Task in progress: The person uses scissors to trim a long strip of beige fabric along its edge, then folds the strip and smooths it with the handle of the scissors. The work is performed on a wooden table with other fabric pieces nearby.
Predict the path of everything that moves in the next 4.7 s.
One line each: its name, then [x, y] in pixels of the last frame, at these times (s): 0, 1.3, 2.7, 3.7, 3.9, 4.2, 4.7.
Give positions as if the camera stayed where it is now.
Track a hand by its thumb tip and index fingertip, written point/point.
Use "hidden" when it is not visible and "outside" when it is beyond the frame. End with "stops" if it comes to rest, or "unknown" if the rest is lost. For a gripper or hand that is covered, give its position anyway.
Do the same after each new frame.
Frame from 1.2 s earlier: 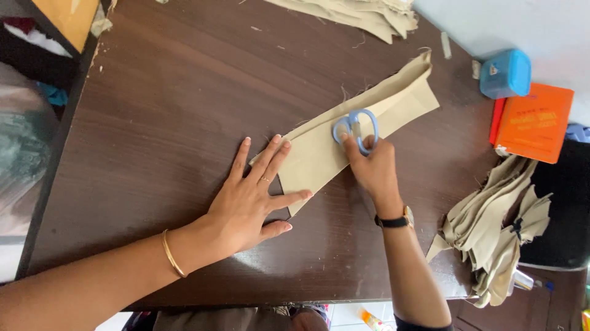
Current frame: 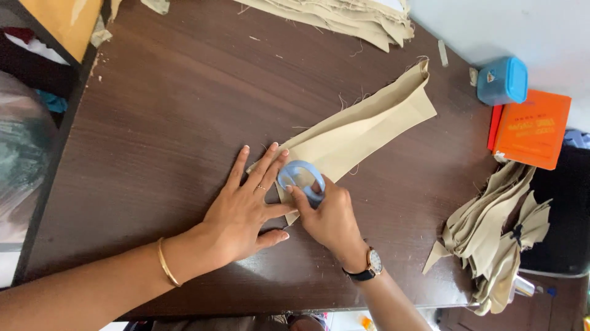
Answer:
blue-handled scissors: [305, 188] [353, 176] [370, 176] [354, 191] [379, 181] [368, 187] [397, 175]
long beige fabric strip: [348, 138] [303, 183] [301, 193] [300, 197] [300, 196] [302, 198] [295, 197]
left hand: [289, 235]/[292, 209] [299, 235]/[319, 209] [294, 243]/[303, 224] [314, 240]/[337, 211] [315, 241]/[337, 211] [315, 241]/[337, 212] [340, 232]/[354, 201]
right hand: [293, 188]/[308, 197] [339, 174]/[368, 195] [355, 175]/[380, 195] [342, 192]/[362, 207] [367, 179]/[387, 200] [356, 186]/[372, 204] [387, 176]/[399, 193]

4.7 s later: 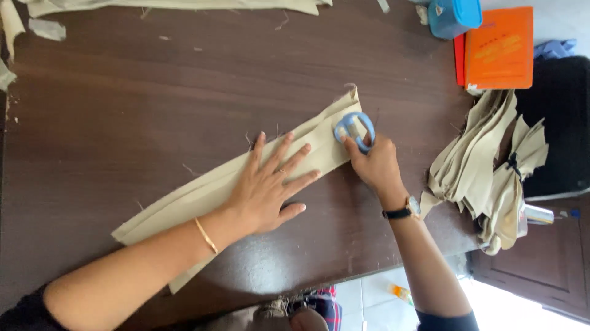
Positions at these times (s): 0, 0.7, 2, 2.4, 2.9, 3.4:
blue-handled scissors: [358, 137] [335, 158] [346, 143] [345, 137] [371, 108] [418, 157]
long beige fabric strip: [254, 184] [254, 181] [250, 182] [251, 182] [256, 174] [275, 170]
left hand: [305, 206]/[315, 174] [302, 205]/[316, 175] [301, 207]/[313, 174] [299, 206]/[312, 174] [304, 200]/[318, 168] [257, 205]/[232, 156]
right hand: [348, 140]/[364, 154] [323, 160]/[344, 169] [336, 148]/[356, 162] [336, 141]/[350, 156] [359, 109]/[378, 121] [411, 145]/[423, 159]

